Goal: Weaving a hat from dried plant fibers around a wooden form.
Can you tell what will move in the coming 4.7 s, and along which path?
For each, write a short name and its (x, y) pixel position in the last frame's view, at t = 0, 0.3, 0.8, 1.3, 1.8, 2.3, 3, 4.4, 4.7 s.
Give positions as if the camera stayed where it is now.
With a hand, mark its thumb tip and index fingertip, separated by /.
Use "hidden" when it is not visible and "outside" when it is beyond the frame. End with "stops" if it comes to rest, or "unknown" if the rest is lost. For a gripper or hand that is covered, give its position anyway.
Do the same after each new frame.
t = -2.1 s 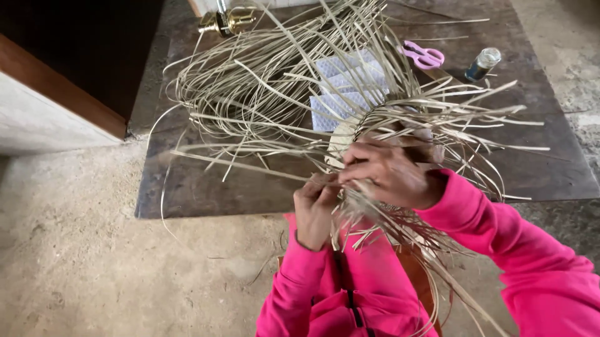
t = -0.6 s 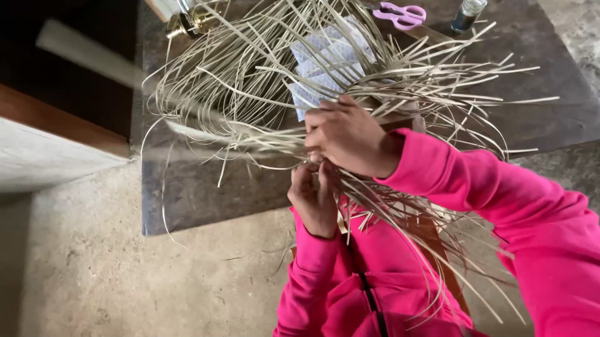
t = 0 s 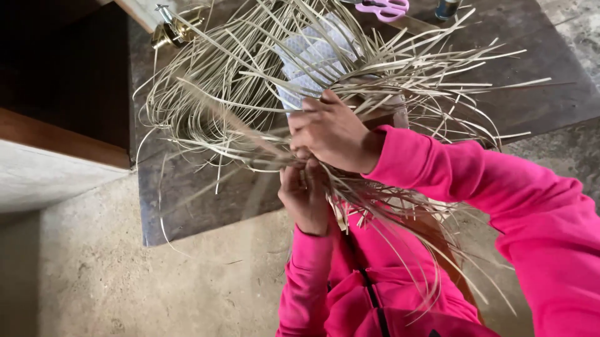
left hand: (313, 163)/(319, 165) (311, 159)/(317, 166) (315, 152)/(313, 154) (318, 147)/(322, 160) (317, 149)/(315, 157) (319, 145)/(317, 158) (315, 150)/(318, 156) (308, 162)/(306, 152) (317, 147)/(315, 153)
right hand: (296, 157)/(301, 148) (302, 164)/(311, 147) (294, 143)/(300, 139) (304, 146)/(315, 144) (335, 137)/(344, 144) (321, 146)/(327, 142) (319, 198)/(313, 199) (296, 192)/(303, 195) (308, 238)/(316, 239)

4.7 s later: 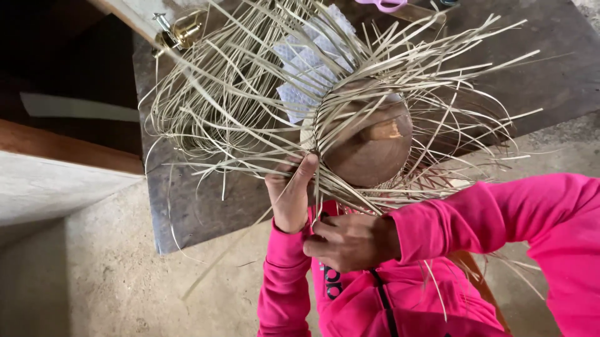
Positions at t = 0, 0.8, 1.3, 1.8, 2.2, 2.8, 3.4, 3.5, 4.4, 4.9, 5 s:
left hand: (315, 155)/(314, 162) (316, 191)/(316, 194) (315, 186)/(320, 194) (313, 190)/(312, 191) (316, 187)/(315, 189) (310, 188)/(321, 188) (317, 188)/(323, 184) (317, 187)/(323, 183) (312, 185)/(322, 192) stops
right hand: (311, 248)/(320, 248) (329, 203)/(329, 199) (331, 194)/(330, 198) (331, 187)/(332, 186) (331, 187)/(336, 188) (362, 167)/(352, 158) (285, 184)/(297, 176) (294, 186)/(295, 179) (321, 184)/(317, 188) (290, 181)/(303, 172) (296, 184)/(305, 170)

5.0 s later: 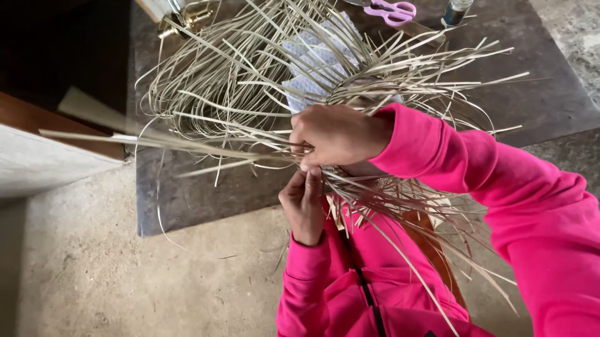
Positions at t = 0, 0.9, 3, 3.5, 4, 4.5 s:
long dried fiber strand: hidden hidden (136, 164) (246, 163) (315, 132) (364, 109)
left hand: (315, 169)/(327, 176) (314, 172)/(324, 178) (159, 199)/(159, 194) (234, 279)/(244, 296) unknown
right hand: (302, 166)/(312, 154) (300, 170)/(308, 166) (427, 205)/(406, 178) (230, 262)/(217, 258) unknown

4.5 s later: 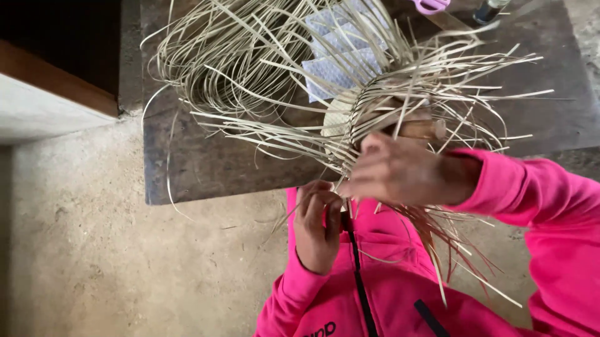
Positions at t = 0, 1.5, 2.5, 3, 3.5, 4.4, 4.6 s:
left hand: (334, 203)/(333, 202) (342, 169)/(342, 176) (344, 173)/(347, 171) (336, 169)/(342, 173) (340, 169)/(340, 171) stops
right hand: (356, 187)/(343, 188) (359, 149)/(353, 140) (358, 181)/(362, 175) (351, 185)/(347, 180) (335, 161)/(333, 153) (342, 168)/(345, 166) (332, 147)/(337, 149)

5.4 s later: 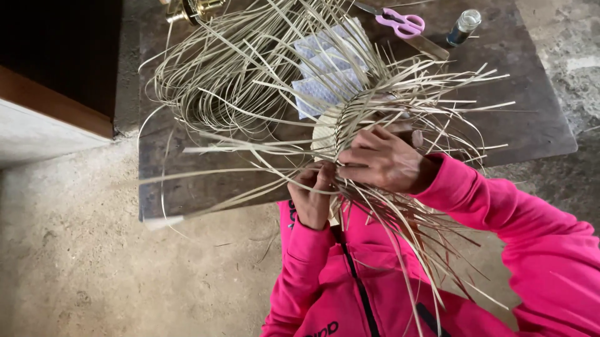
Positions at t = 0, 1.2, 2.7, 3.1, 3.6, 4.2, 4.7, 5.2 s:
partly woven fiber hat on wooden form: (364, 140) (363, 143) (378, 133) (382, 134) (377, 137) (372, 138) stops
right hand: (345, 170)/(341, 174) (328, 153)/(327, 154) (353, 160)/(357, 163) (329, 144)/(337, 148) (347, 149)/(345, 151) (353, 157)/(362, 162) (357, 160)/(361, 164) (322, 147)/(326, 150)

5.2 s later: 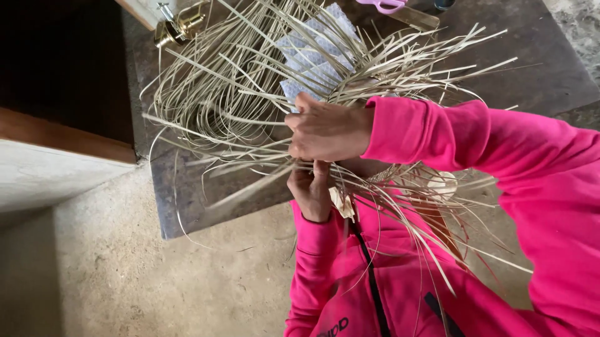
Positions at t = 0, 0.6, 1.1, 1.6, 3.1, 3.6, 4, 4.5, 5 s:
partly woven fiber hat on wooden form: (354, 131) (360, 129) (359, 125) (376, 127) (321, 143) (321, 142) (319, 151) (326, 132) (342, 122)
short fiber scrap: hidden hidden hidden hidden hidden hidden (201, 207) (207, 195) (207, 195)
left hand: (322, 161)/(324, 162) (320, 151)/(324, 166) (319, 150)/(325, 162) (325, 152)/(327, 160) (316, 154)/(317, 158) (313, 150)/(320, 146) (299, 171)/(296, 161) (288, 199)/(297, 199) (319, 157)/(332, 166)
right hand: (307, 147)/(311, 149) (331, 139)/(329, 136) (346, 177)/(345, 178) (381, 193)/(370, 186) (319, 253)/(319, 250) (59, 265)/(44, 257) (229, 228)/(203, 228) (329, 197)/(336, 180) (347, 171)/(343, 160)

